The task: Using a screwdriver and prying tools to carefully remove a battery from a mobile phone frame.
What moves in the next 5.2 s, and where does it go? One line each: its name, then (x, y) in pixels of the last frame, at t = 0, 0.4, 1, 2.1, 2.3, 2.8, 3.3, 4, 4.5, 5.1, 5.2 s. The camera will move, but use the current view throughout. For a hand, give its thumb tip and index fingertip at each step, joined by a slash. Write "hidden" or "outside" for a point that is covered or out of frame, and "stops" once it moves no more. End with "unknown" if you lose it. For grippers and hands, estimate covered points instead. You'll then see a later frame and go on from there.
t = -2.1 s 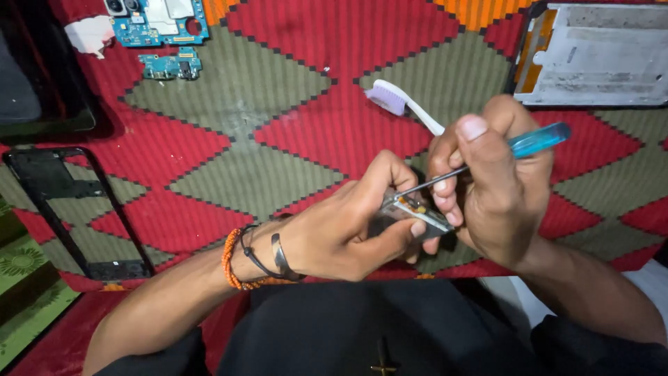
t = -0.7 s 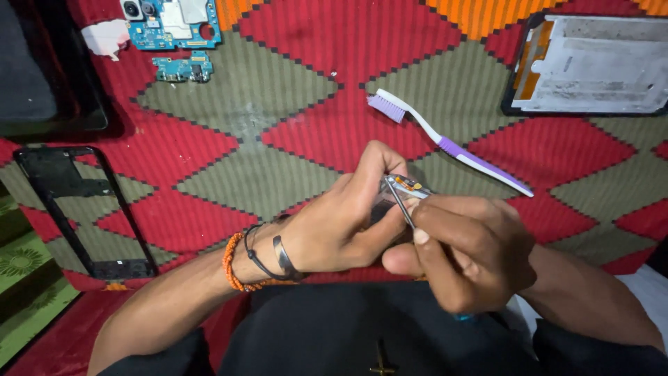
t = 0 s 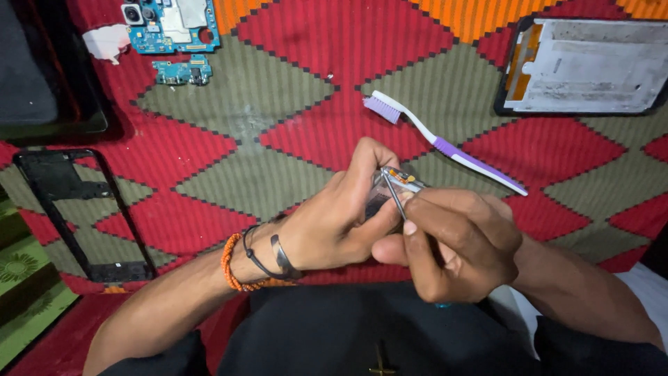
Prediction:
silver phone battery: (392, 191) (409, 208) (405, 206) (406, 208) (406, 208) (394, 182) (407, 158) (388, 175) (405, 175) (401, 169) (399, 171)
blue-handled screwdriver: (415, 238) (540, 224) (483, 226) (484, 234) (483, 235) (493, 176) (477, 161) (465, 160) (480, 182) (478, 221) (471, 229)
left hand: (397, 199)/(392, 180) (421, 209)/(405, 194) (416, 206)/(404, 193) (417, 211)/(400, 197) (418, 211)/(403, 197) (377, 175)/(375, 164) (367, 139)/(367, 128) (362, 149)/(358, 153) (355, 180)/(368, 165) (367, 214)/(363, 199) (361, 209)/(356, 190)
right hand: (382, 246)/(411, 231) (493, 220)/(518, 207) (455, 200)/(456, 205) (463, 212)/(457, 214) (464, 208)/(450, 206) (447, 168)/(457, 146) (424, 157)/(448, 147) (415, 168)/(426, 151) (428, 179)/(440, 161) (461, 216)/(454, 184) (448, 206)/(439, 201)

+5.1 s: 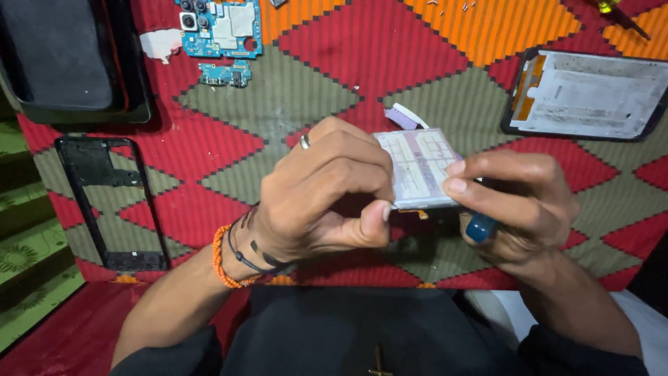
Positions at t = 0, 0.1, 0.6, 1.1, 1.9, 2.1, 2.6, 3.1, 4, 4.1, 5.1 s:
silver phone battery: (417, 169) (415, 171) (433, 166) (428, 170) (438, 176) (422, 176) (363, 182) (381, 188) (382, 196) (379, 193) (386, 161)
blue-handled screwdriver: (482, 221) (475, 229) (490, 229) (478, 239) (505, 226) (531, 232) (500, 178) (451, 211) (423, 201) (434, 207) (534, 148)
left hand: (391, 200)/(384, 192) (386, 196)/(379, 183) (394, 215)/(398, 196) (398, 225)/(387, 202) (408, 198)/(413, 155) (384, 162)/(403, 151) (360, 192)/(431, 138) (380, 189)/(449, 122) (382, 212)/(452, 151) (380, 204)/(452, 144) (404, 160)/(404, 149)
right hand: (468, 216)/(461, 188) (455, 208)/(448, 203) (466, 195)/(467, 200) (462, 199)/(458, 208) (481, 231)/(485, 193) (501, 224)/(454, 178) (487, 179)/(482, 164) (437, 210)/(448, 199) (410, 202)/(418, 191) (424, 209)/(430, 204) (516, 136)/(504, 134)

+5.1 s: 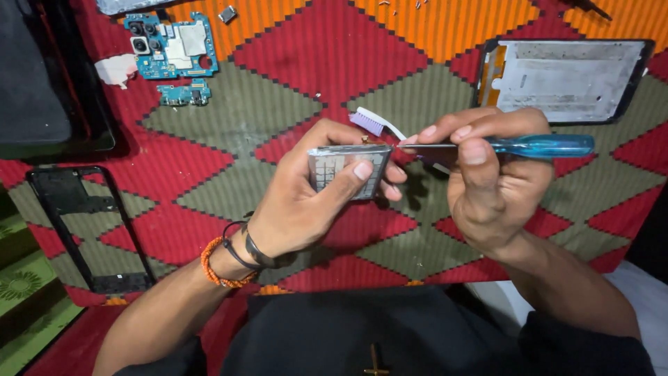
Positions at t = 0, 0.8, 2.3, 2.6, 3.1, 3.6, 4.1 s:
blue-handled screwdriver: (493, 146) (488, 146) (452, 188) (430, 190) (513, 160) (484, 150) (476, 139)
right hand: (472, 136)/(464, 134) (472, 138)/(459, 135) (390, 157)/(406, 149) (387, 162)/(404, 152) (523, 154)/(455, 143) (478, 136)/(479, 131) (468, 125)/(467, 126)

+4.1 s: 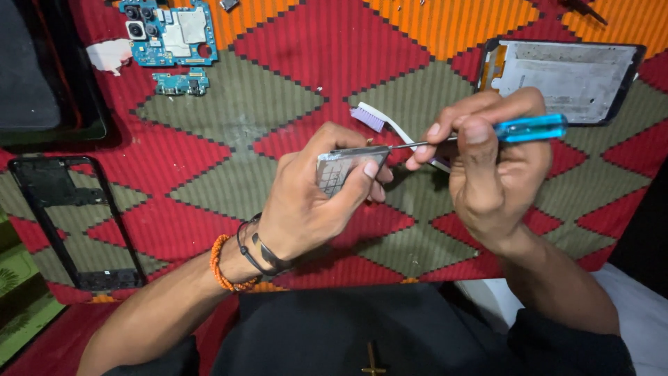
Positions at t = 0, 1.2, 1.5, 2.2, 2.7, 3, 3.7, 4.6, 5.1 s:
silver phone battery: (350, 169) (352, 187) (355, 189) (341, 186) (346, 181) (350, 181) (355, 184) (357, 182) (361, 189)
blue-handled screwdriver: (480, 136) (462, 133) (447, 131) (469, 164) (465, 168) (462, 172) (464, 163) (454, 182) (450, 172)
left hand: (374, 164)/(367, 157) (379, 187)/(370, 184) (384, 193)/(374, 189) (362, 178)/(353, 170) (374, 171)/(358, 169) (378, 174)/(361, 170) (385, 185)/(371, 183) (387, 182)/(374, 180) (392, 194)/(377, 191)
right hand: (474, 121)/(471, 123) (458, 113)/(456, 133) (443, 108)/(436, 133) (463, 153)/(466, 171) (427, 159)/(421, 159) (401, 162)/(409, 160) (407, 169)/(411, 163) (400, 174)/(412, 164) (409, 182)/(409, 177)

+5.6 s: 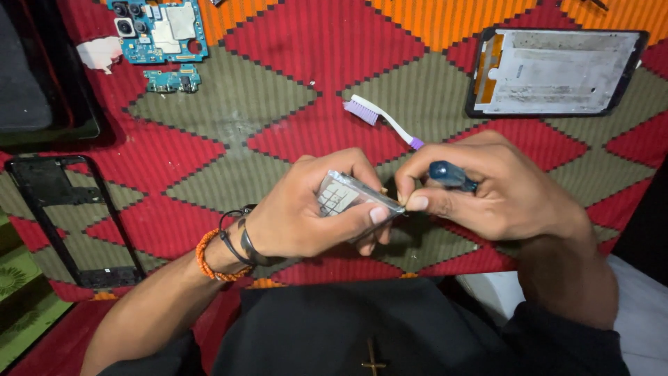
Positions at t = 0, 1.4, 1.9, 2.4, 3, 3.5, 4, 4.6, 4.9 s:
silver phone battery: (355, 198) (339, 176) (340, 177) (342, 183) (337, 176) (344, 182) (340, 185) (330, 174) (335, 176)
blue-handled screwdriver: (457, 179) (480, 188) (447, 188) (431, 205) (462, 205) (447, 205) (439, 227) (451, 211) (445, 217)
thin grey adhesive strip: hidden hidden hidden hidden hidden hidden (382, 186) (376, 173) (376, 174)
left hand: (385, 211)/(374, 205) (367, 176)/(353, 171) (364, 164)/(358, 158) (363, 164)/(362, 160) (353, 153)/(350, 158) (364, 162)/(357, 165) (355, 159)/(353, 166) (344, 145)/(347, 149) (348, 148)/(349, 152)
right hand: (411, 205)/(404, 204) (403, 180)/(424, 151) (388, 163)/(405, 155) (398, 180)/(402, 163) (381, 173)/(400, 151) (394, 174)/(408, 161) (391, 194)/(403, 184) (372, 183)/(399, 152) (380, 183)/(391, 168)

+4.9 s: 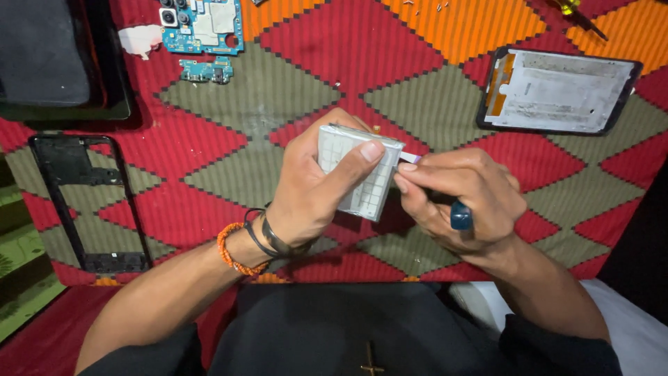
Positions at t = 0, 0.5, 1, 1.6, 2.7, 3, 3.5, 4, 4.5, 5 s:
silver phone battery: (358, 171) (351, 165) (333, 149) (311, 131) (277, 111) (276, 110) (275, 109) (196, 60) (279, 94) (300, 114)
blue-handled screwdriver: (461, 215) (457, 222) (451, 231) (449, 240) (454, 258) (461, 254) (471, 253) (510, 283) (539, 208) (526, 147)
thin grey adhesive strip: (397, 172) (390, 178) (380, 178) (372, 179) (368, 188) (373, 187) (378, 186) (418, 213) (462, 137) (419, 106)
left hand: (375, 145)/(371, 151) (366, 133)/(363, 145) (342, 114)/(342, 128) (309, 92)/(317, 106) (264, 68)/(277, 87) (261, 67)/(275, 87) (258, 67)/(274, 87) (147, 22)/(175, 23) (266, 73)/(276, 45) (328, 93)/(291, 65)
right hand: (401, 180)/(410, 168) (395, 194)/(408, 181) (388, 200)/(402, 191) (385, 205)/(400, 201) (388, 218)/(400, 217) (400, 207)/(411, 210) (402, 211)/(418, 212) (439, 240)/(472, 263) (500, 173)/(508, 163) (470, 126)/(466, 129)

